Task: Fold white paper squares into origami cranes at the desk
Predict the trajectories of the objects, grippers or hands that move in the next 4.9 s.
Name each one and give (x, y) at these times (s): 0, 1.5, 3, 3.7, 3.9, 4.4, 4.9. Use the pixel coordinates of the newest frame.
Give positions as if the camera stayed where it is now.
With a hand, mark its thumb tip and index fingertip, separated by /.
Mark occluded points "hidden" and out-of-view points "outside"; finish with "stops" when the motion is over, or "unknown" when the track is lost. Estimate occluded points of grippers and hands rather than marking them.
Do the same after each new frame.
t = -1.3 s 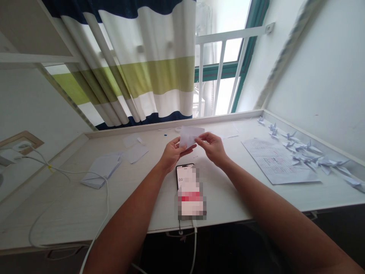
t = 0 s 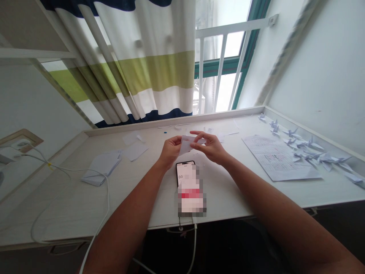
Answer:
white paper square: (188, 144) (187, 131) (186, 145) stops
left hand: (192, 142)/(190, 139) (184, 133)/(178, 131) (180, 150)/(181, 151) (180, 153)/(181, 155) stops
right hand: (190, 144)/(195, 145) (191, 144)/(190, 138) (193, 149)/(190, 150) (193, 151)/(193, 153) stops

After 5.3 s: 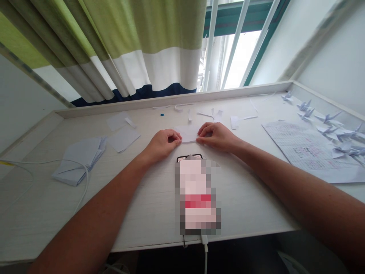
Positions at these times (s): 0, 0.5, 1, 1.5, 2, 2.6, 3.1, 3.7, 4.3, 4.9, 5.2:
white paper square: (189, 135) (189, 135) (189, 135) (188, 134) (187, 135) (188, 134) (192, 141) (192, 144) (195, 151) (193, 151) (192, 147)
left hand: (182, 141)/(180, 144) (182, 142)/(180, 143) (181, 143)/(178, 144) (180, 142)/(181, 139) (173, 139)/(180, 137) (177, 129)/(179, 124) (184, 131)/(180, 128) (188, 133)/(184, 131) (193, 137)/(191, 136) (192, 135)/(188, 140) (189, 133)/(185, 135)
right hand: (197, 139)/(200, 143) (196, 139)/(201, 140) (196, 140)/(202, 140) (197, 140)/(198, 136) (198, 139)/(199, 136) (197, 133)/(197, 133) (202, 127)/(204, 133) (197, 132)/(196, 133) (194, 135)/(195, 137) (194, 135)/(195, 140) (198, 130)/(200, 136)

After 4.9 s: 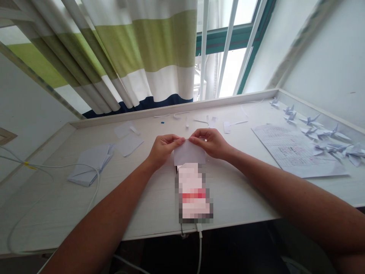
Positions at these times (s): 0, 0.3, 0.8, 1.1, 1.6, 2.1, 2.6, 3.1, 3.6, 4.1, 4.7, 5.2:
white paper square: (189, 152) (188, 149) (190, 146) (189, 147) (190, 149) (190, 153) (189, 152) (190, 135) (189, 120) (186, 123) (182, 121) (182, 121)
left hand: (187, 139)/(184, 143) (185, 137)/(182, 139) (183, 138)/(180, 135) (183, 137)/(181, 136) (183, 137)/(182, 139) (186, 139)/(184, 139) (185, 137)/(182, 141) (179, 133)/(178, 132) (184, 136)/(174, 132) (189, 138)/(189, 139) (184, 136)/(185, 138) (184, 135)/(186, 139)
right hand: (188, 138)/(190, 143) (192, 134)/(195, 139) (196, 132)/(199, 137) (194, 133)/(198, 138) (191, 137)/(190, 136) (189, 140)/(191, 144) (190, 139)/(192, 145) (202, 124)/(203, 128) (193, 133)/(192, 136) (190, 137)/(187, 140) (197, 129)/(192, 136) (200, 127)/(193, 136)

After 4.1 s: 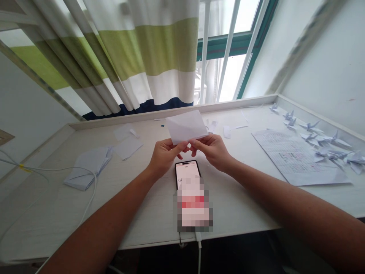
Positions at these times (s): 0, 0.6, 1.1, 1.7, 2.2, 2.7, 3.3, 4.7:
white paper square: (186, 127) (182, 125) (182, 125) (188, 123) (187, 113) (186, 119) stops
left hand: (189, 142)/(189, 144) (184, 140)/(185, 143) (184, 140)/(185, 143) (190, 140)/(190, 144) (191, 127)/(188, 134) (191, 135)/(188, 138) stops
right hand: (190, 142)/(187, 145) (197, 133)/(192, 140) (200, 132)/(193, 140) (189, 141)/(186, 147) (188, 127)/(187, 134) (188, 133)/(190, 142) (190, 132)/(192, 145) (198, 125)/(194, 136)

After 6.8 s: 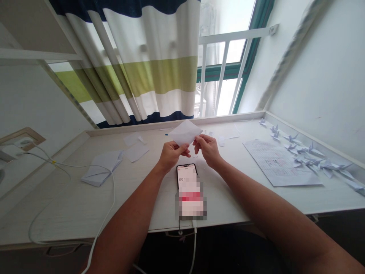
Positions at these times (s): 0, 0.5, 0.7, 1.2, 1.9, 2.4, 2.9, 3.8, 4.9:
right hand: (195, 135)/(195, 144) (208, 128)/(203, 133) (202, 130)/(198, 136) (193, 139)/(193, 144) (212, 127)/(210, 129) (192, 138)/(191, 141) (191, 140)/(191, 145) (201, 128)/(199, 133) (197, 132)/(193, 140)

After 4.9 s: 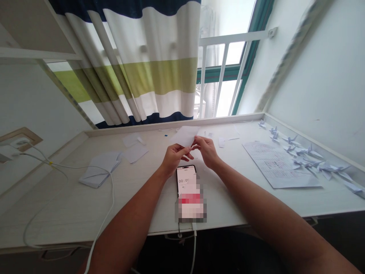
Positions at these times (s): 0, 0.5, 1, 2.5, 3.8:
left hand: (192, 148)/(192, 150) (193, 149)/(192, 150) (192, 144)/(191, 148) (184, 139)/(183, 141) (189, 143)/(186, 141)
right hand: (197, 133)/(193, 142) (193, 136)/(194, 142) (189, 139)/(187, 145) stops

